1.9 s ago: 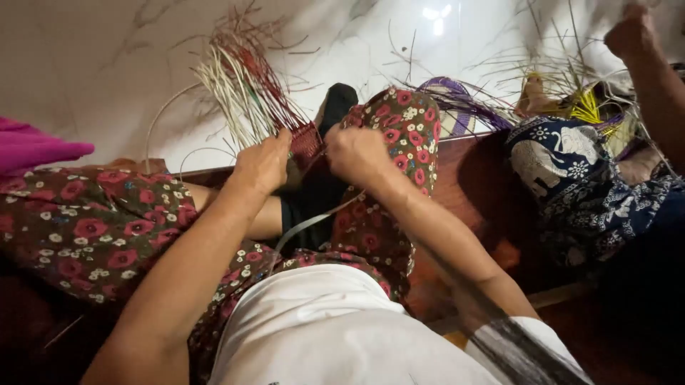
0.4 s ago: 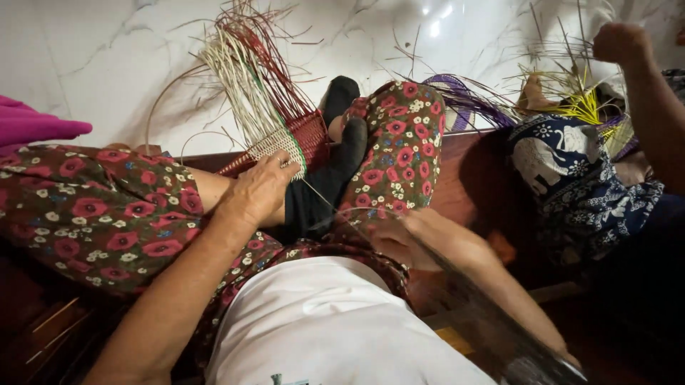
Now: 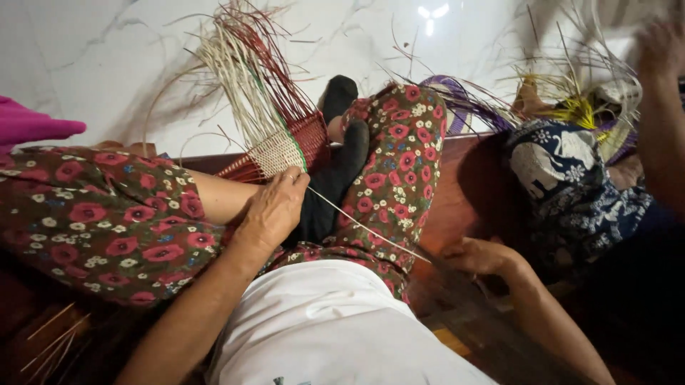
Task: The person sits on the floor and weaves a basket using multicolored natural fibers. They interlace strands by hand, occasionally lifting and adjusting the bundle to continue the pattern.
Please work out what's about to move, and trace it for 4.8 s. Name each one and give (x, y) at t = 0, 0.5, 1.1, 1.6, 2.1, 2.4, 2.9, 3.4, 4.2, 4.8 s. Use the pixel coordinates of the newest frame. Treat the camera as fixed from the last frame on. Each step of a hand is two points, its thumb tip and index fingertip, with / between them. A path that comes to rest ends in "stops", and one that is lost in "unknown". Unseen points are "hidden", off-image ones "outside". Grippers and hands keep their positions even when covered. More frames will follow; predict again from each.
partly woven red and cream fiber basket: (278, 141) (282, 135) (279, 138) (278, 146) (274, 146) (269, 148) (264, 150) (260, 153) (258, 147) (260, 147)
left hand: (296, 192)/(306, 183) (308, 177)/(307, 175) (311, 178)/(312, 178) (236, 142)/(230, 126) (242, 146)/(248, 143) (237, 141)/(245, 140) (233, 142)/(237, 142) (229, 143)/(234, 138) (235, 140)/(236, 138) (232, 144)/(224, 136)
right hand: (449, 270)/(438, 268) (463, 38)/(458, 42) (371, 77)/(367, 66) (318, 127)/(308, 111) (294, 133)/(294, 120) (272, 145)/(269, 139) (268, 140)/(271, 132) (251, 154)/(264, 147) (253, 151)/(261, 135) (251, 137)/(266, 136)

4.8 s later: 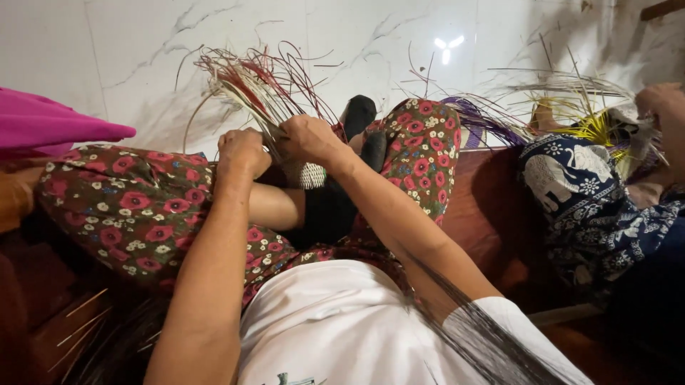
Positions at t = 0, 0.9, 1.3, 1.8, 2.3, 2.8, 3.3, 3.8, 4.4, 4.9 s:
left hand: (258, 151)/(251, 144) (261, 150)/(258, 150) (261, 153)/(257, 150) (261, 150)/(259, 152) (267, 155)/(265, 157) (264, 151)/(261, 152) (270, 155)/(270, 157) stops
right hand: (276, 144)/(289, 144) (279, 145)/(291, 143) (283, 164)/(291, 157) (282, 147)/(290, 142) (287, 144)/(296, 145) (292, 158)/(293, 154) (296, 161)/(301, 153) (294, 154)/(295, 149) (287, 146)/(296, 143) (296, 155)/(302, 154)

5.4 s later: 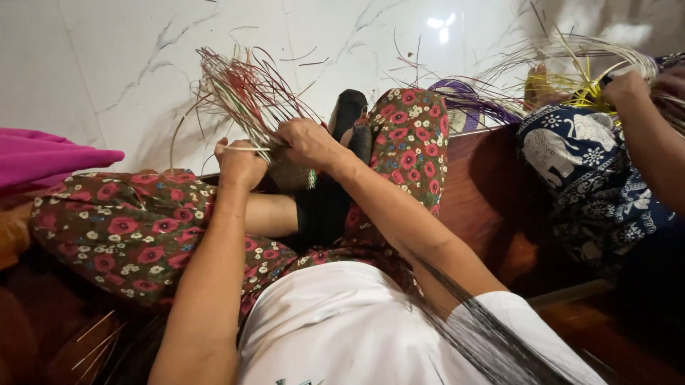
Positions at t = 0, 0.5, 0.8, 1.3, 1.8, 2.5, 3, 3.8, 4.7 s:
right hand: (281, 153)/(283, 148) (276, 149)/(284, 148) (278, 155)/(284, 157) (280, 156)/(288, 154) (285, 143)/(288, 141) stops

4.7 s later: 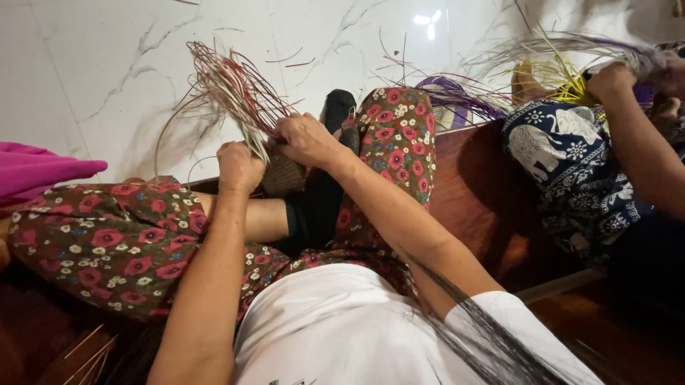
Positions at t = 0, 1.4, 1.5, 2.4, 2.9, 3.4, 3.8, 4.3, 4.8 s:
left hand: (251, 159)/(252, 159) (255, 160)/(253, 160) (256, 163)/(257, 160) (263, 154)/(271, 154) (261, 159)/(259, 160) (266, 153)/(262, 151) (263, 151)/(266, 152) (263, 151)/(263, 152) (257, 160)/(255, 163)
right hand: (273, 149)/(279, 143) (281, 150)/(285, 146) (286, 150)/(289, 147) (274, 132)/(277, 128) (287, 145)/(291, 141) (290, 145)/(290, 144) (290, 142)/(286, 138) (282, 144)/(284, 138) (283, 132)/(287, 129)

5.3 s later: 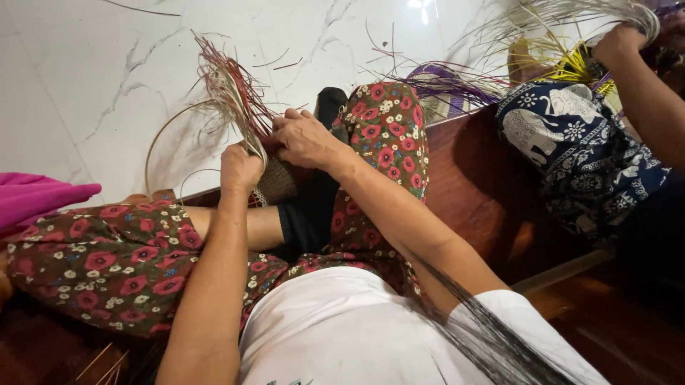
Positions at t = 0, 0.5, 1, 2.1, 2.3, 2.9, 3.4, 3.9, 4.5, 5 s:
left hand: (257, 161)/(256, 159) (257, 157)/(259, 154) (264, 163)/(268, 155) (263, 153)/(263, 152) (263, 148)/(263, 150) (262, 148)/(267, 146) (268, 142)/(270, 138) (269, 133)/(267, 129) (267, 143)/(271, 145) (273, 136)/(270, 134)
right hand: (277, 152)/(278, 148) (283, 140)/(288, 136) (278, 136)/(284, 133) (282, 137)/(292, 132) (280, 138)/(289, 133) (281, 138)/(289, 133) (279, 134)/(283, 134) (280, 138)/(284, 135) (287, 148)/(292, 138) (278, 140)/(282, 136)

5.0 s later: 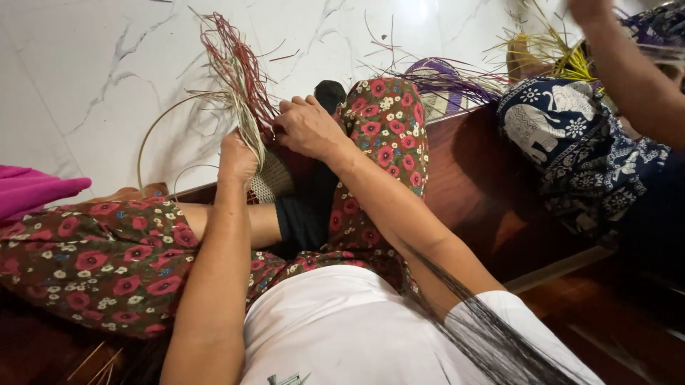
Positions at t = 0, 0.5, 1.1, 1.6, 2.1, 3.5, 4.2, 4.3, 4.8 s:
left hand: (271, 133)/(268, 130) (265, 140)/(267, 139) (262, 133)/(260, 127) (264, 140)/(267, 138) (258, 145)/(264, 143) (267, 143)/(266, 141) (267, 140)/(273, 140) (265, 137)/(271, 139) (260, 144)/(263, 142)
right hand: (277, 137)/(281, 132) (277, 129)/(288, 123) (279, 137)/(285, 132) (278, 133)/(284, 126) (274, 144)/(284, 134) (276, 136)/(287, 130) (267, 118)/(273, 115) (271, 123)/(279, 115) (288, 143)/(292, 138)

